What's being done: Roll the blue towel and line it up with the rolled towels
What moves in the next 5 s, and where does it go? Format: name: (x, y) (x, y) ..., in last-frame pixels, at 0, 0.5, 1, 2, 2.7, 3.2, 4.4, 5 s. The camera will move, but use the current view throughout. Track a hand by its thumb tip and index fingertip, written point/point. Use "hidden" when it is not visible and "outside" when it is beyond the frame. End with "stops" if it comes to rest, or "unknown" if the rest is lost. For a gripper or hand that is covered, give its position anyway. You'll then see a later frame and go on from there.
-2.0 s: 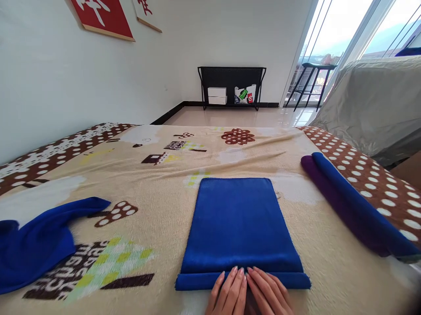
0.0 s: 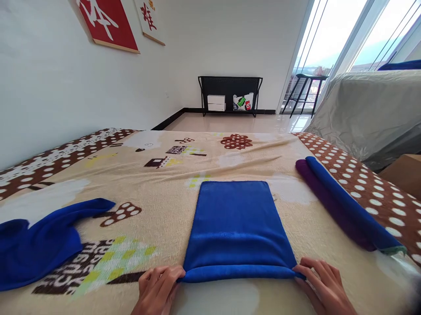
blue towel: (237, 231) (239, 238) (238, 235) (237, 233) (238, 230) (238, 243) (237, 237) (238, 241)
left hand: (171, 283)/(182, 276) (219, 289)/(231, 275) (205, 283)/(215, 263) unknown
right hand: (300, 283)/(296, 271) (267, 285)/(252, 276) (280, 282)/(265, 259) (298, 283)/(285, 268) (294, 274)/(285, 269) (259, 290)/(245, 273) (249, 275)/(244, 250) (272, 203)/(271, 201)

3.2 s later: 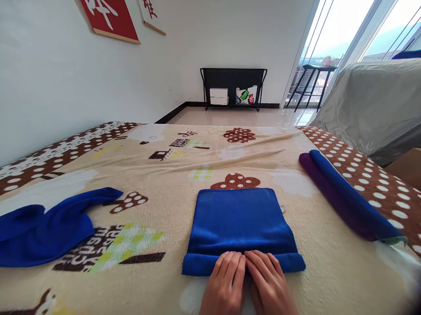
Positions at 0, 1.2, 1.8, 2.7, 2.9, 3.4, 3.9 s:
left hand: (233, 272)/(242, 255) (237, 261)/(240, 238) (204, 197)/(204, 194) (204, 185)/(204, 187) (210, 189)/(213, 183) (221, 203)/(223, 189) (212, 202)/(217, 199)
right hand: (261, 272)/(247, 257) (251, 259)/(246, 237) (274, 194)/(273, 193) (271, 186)/(270, 182) (267, 189)/(266, 182) (256, 200)/(254, 189) (272, 192)/(272, 190)

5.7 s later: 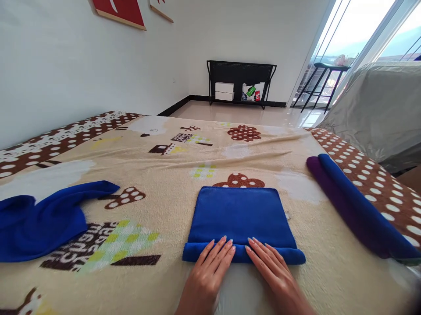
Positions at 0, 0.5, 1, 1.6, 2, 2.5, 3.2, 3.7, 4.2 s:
left hand: (217, 265)/(236, 248) (181, 263)/(195, 248) (190, 247)/(200, 232) (232, 254)/(241, 235) (194, 249)/(205, 231) (183, 245)/(202, 233) (209, 246)/(214, 225) (235, 237)/(237, 217) (208, 215)/(208, 201)
right hand: (270, 267)/(247, 248) (299, 265)/(289, 243) (296, 248)/(286, 234) (262, 255)/(250, 237) (293, 254)/(285, 235) (297, 248)/(290, 237) (277, 247)/(272, 225) (250, 237)/(245, 216) (275, 215)/(269, 204)

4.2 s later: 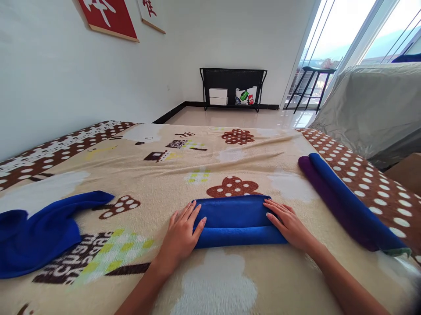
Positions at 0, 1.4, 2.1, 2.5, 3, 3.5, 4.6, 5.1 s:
blue towel: (234, 224) (231, 226) (231, 236) (232, 232) (233, 219) (234, 219) hidden hidden
left hand: (203, 220)/(203, 206) (199, 257)/(213, 242) (183, 245)/(186, 232) (194, 243)/(204, 228) (209, 229)/(215, 211) (192, 231)/(199, 214) unknown
right hand: (269, 217)/(263, 206) (269, 249)/(256, 237) (281, 238)/(277, 227) (272, 241)/(259, 229) (263, 228)/(255, 210) (273, 226)/(265, 209) unknown

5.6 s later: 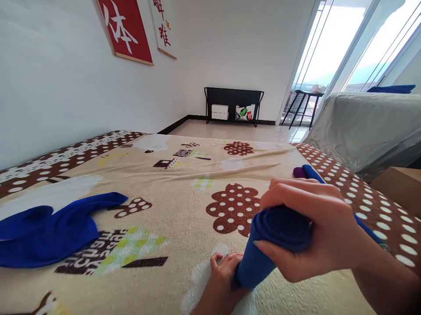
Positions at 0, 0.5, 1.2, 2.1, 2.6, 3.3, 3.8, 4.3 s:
blue towel: (263, 251) (299, 229) (323, 157) (307, 193) stops
blue towel: (60, 228) (60, 228) (60, 228) (60, 228) (139, 233) (223, 238) stops
left hand: (248, 288)/(249, 262) (245, 300)/(247, 256) (250, 289)/(249, 257) (193, 251)/(194, 235) unknown
right hand: (258, 239)/(259, 220) (301, 210)/(308, 196) (325, 159)/(335, 151) (326, 232)/(320, 218) (294, 241)/(287, 228) (264, 221)/(258, 218) (271, 213)/(266, 212) (252, 252)/(264, 251)

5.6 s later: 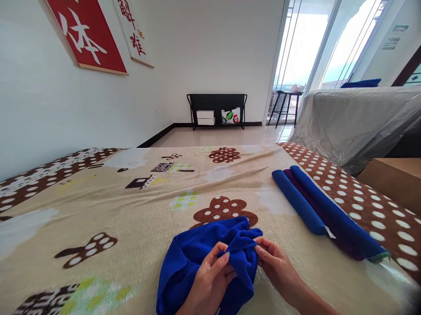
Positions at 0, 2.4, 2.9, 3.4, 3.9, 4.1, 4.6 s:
blue towel: (207, 261) (184, 182) (206, 257) (210, 271) (209, 268) (208, 268) (203, 263)
right hand: (256, 246)/(251, 252) (321, 178)/(312, 175) (328, 277)/(312, 267) (297, 225)/(288, 218) (275, 203)/(276, 199) (278, 203)/(278, 201) (278, 193)/(280, 192)

